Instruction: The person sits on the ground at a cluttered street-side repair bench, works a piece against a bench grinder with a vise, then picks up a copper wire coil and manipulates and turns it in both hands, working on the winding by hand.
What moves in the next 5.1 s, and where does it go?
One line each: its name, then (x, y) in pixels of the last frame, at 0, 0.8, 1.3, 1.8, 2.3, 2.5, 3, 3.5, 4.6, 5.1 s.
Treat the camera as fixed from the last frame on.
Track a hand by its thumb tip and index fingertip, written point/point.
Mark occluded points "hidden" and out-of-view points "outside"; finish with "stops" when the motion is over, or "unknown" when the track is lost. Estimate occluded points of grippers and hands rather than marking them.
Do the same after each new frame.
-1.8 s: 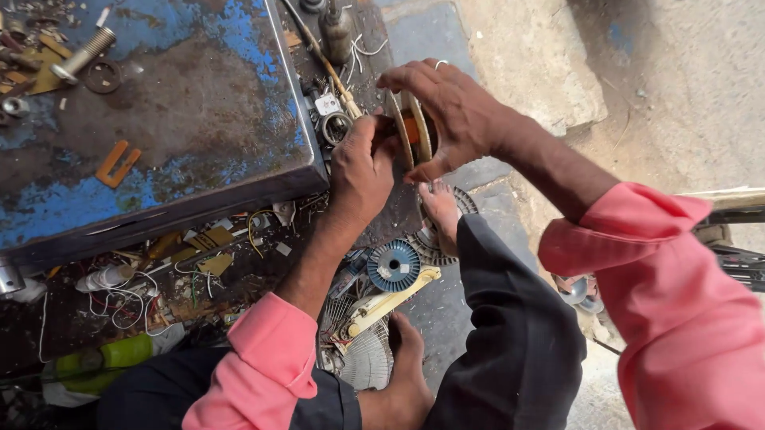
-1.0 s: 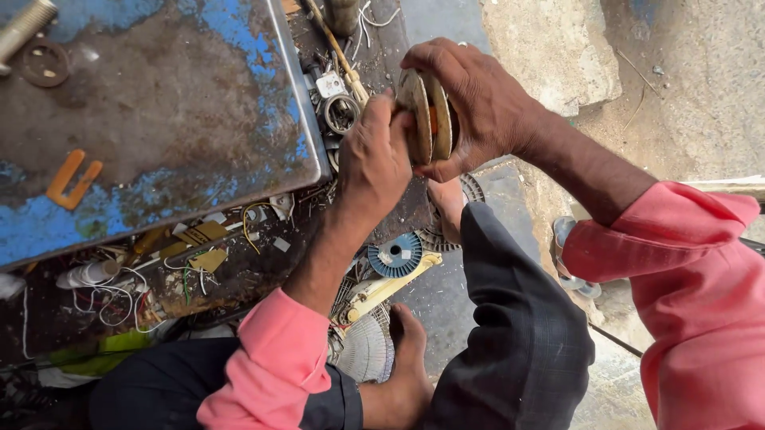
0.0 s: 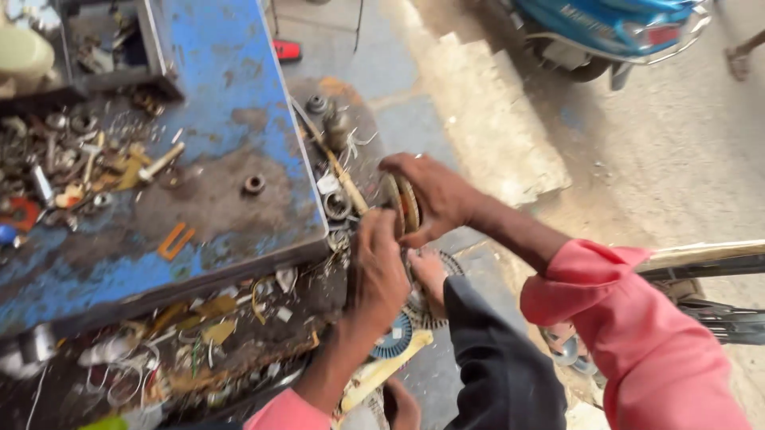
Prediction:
larger wooden disc: (392, 203) (400, 208) (392, 213) (426, 235) outside outside (249, 166) (216, 192) stops
smaller wooden disc: (410, 203) (416, 208) (412, 214) (460, 241) (414, 369) outside (404, 402) (378, 417) (398, 209) (356, 286)
copper wire coil: (411, 200) (407, 208) hidden hidden hidden outside (400, 379) (365, 396) outside (286, 417)
red coil former block: hidden hidden hidden hidden hidden outside (400, 379) (362, 396) outside (283, 421)
left hand: (394, 242)/(389, 213) (389, 206)/(386, 200) (381, 214)/(379, 209) (433, 260)/(413, 229) outside outside (240, 193)/(224, 160) outside/(304, 379) outside outside
right hand: (403, 242)/(382, 165) (406, 248)/(382, 166) (414, 252)/(373, 180) (433, 293)/(424, 193) outside/(480, 274) outside/(446, 298) outside/(490, 292) outside/(452, 334) (380, 223)/(414, 193) (317, 429)/(317, 384)

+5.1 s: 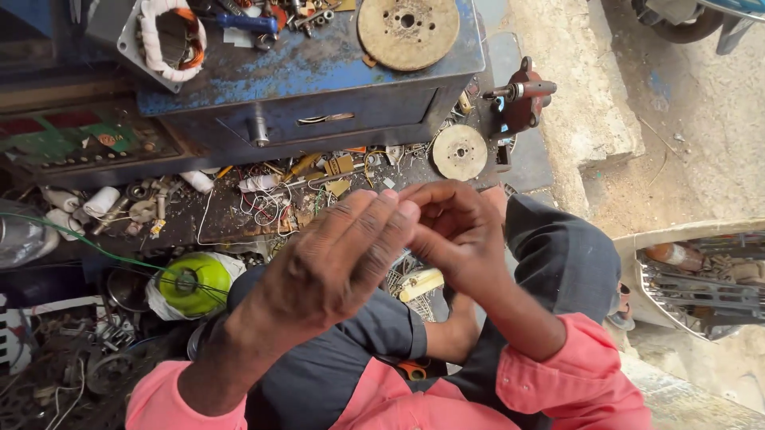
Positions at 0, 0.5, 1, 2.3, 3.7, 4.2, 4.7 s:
copper wire coil: (384, 225) (390, 223) (390, 240) (429, 235) (433, 256) (442, 252) (434, 261)
red coil former block: (381, 228) (393, 225) hidden hidden hidden hidden (434, 249)
left hand: (382, 248)/(403, 203) (351, 280)/(287, 213) (376, 251)/(356, 224) (416, 275)/(364, 235) (420, 278)/(338, 219) (431, 283)/(335, 231) (416, 272)/(355, 221)
right hand: (409, 231)/(414, 202) (411, 219)/(414, 208) (410, 253)/(417, 242) (452, 246)/(463, 237) (454, 266)/(466, 260) (461, 261)/(475, 251) (458, 271)/(469, 263)

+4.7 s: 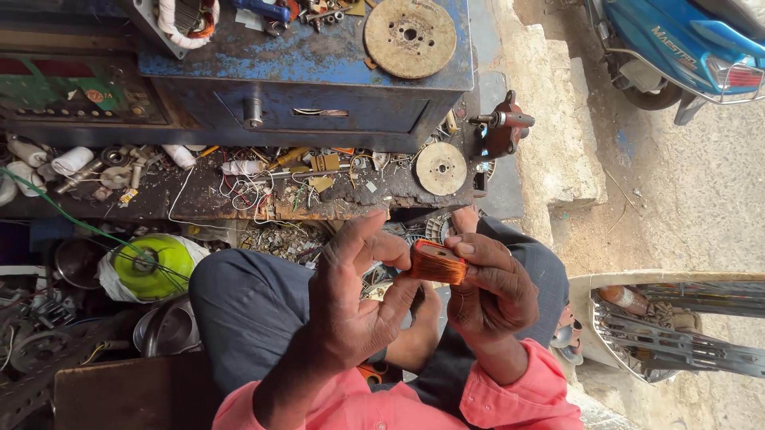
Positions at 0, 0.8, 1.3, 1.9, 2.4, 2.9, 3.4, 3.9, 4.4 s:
copper wire coil: (438, 263) (433, 259) (430, 266) (429, 261) (414, 260) (416, 255) (416, 241) stops
red coil former block: (439, 252) (428, 261) (422, 267) (417, 264) (405, 262) (406, 257) (414, 237) stops
left hand: (419, 272)/(374, 214) (421, 273)/(358, 211) (403, 257)/(388, 201) (399, 259)/(382, 208) (390, 240)/(366, 206) (397, 239)/(378, 204) (393, 257)/(371, 201) (392, 256)/(367, 200) (388, 254)/(392, 244)
right hand: (457, 276)/(468, 270) (455, 274)/(460, 268) (445, 265)/(452, 254) (444, 262)/(451, 250) (432, 266)/(440, 253) (433, 257)/(437, 250) (431, 243)/(428, 233) (431, 240)/(425, 226) (431, 246)/(423, 221)

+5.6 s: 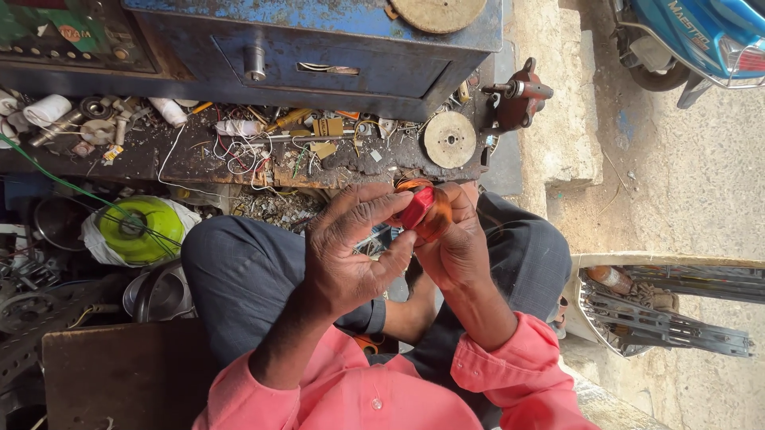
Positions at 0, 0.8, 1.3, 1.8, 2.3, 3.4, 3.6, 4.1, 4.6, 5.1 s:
copper wire coil: (428, 211) (411, 209) (393, 211) (405, 187) (409, 185) (406, 182) (406, 179) (410, 191) (400, 208) (389, 226)
red coil former block: (416, 208) (401, 203) (393, 212) (410, 193) (411, 189) (413, 189) (414, 183) (388, 15) (374, 24) (374, 24)
left hand: (409, 235)/(405, 197) (391, 216)/(391, 191) (364, 201)/(384, 188) (416, 207)/(392, 169) (412, 207)/(388, 161) (400, 204)/(387, 180) (393, 203)/(353, 167) (358, 47)/outside (401, 231)/(419, 215) (376, 208)/(378, 201)
right hand: (444, 220)/(435, 202) (434, 219)/(436, 213) (413, 220)/(422, 218) (415, 203)/(427, 203) (421, 202)/(434, 198) (423, 190)/(431, 187) (424, 187)/(433, 186) (427, 199)/(438, 199) (403, 242)/(410, 228) (411, 214)/(392, 199)

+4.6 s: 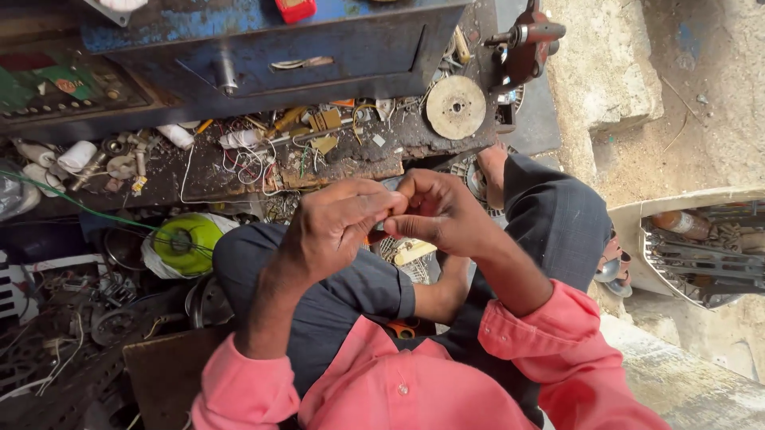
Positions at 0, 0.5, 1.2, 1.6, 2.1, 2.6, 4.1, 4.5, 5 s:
copper wire coil: (385, 193) (375, 214) (374, 238) (362, 255) (364, 253) (349, 285) (418, 262) (463, 258) (447, 254)
left hand: (385, 218)/(399, 200) (359, 198)/(360, 190) (345, 228)/(358, 181) (324, 288)/(369, 204) (356, 276)/(360, 235) (288, 258)/(334, 244) (405, 344)/(406, 338) (248, 293)/(254, 292) (440, 378)/(435, 366)
right hand: (393, 227)/(399, 213) (394, 199)/(376, 185) (392, 213)/(380, 199) (393, 241)/(391, 228) (390, 232)/(384, 221) (380, 292)/(380, 279) (448, 283)/(454, 253) (487, 276)/(490, 228) (468, 277)/(485, 240)

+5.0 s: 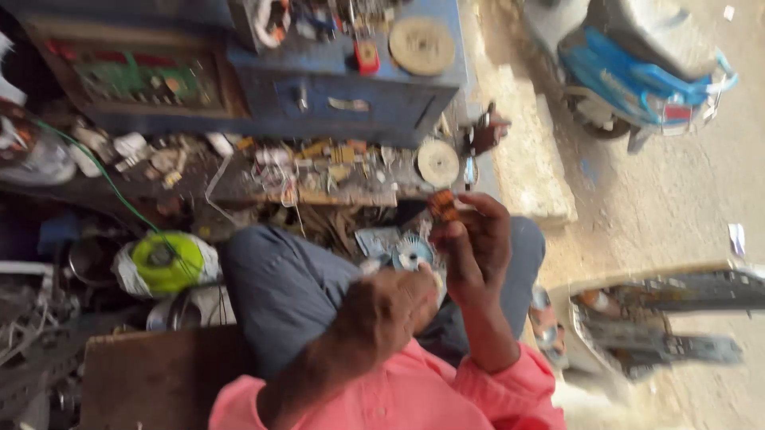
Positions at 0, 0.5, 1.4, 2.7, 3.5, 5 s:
copper wire coil: (441, 209) (460, 210) (467, 213) (392, 268) (393, 266) (390, 277)
left hand: (434, 303)/(431, 294) (348, 305)/(336, 233) (379, 300)/(347, 226) (370, 292)/(371, 270) (319, 249)/(312, 239) (376, 280)/(384, 264)
right hand: (455, 224)/(466, 200) (485, 222)/(483, 189) (491, 222)/(492, 195) (423, 265)/(416, 258) (421, 256)/(416, 251) (407, 295)/(400, 265)

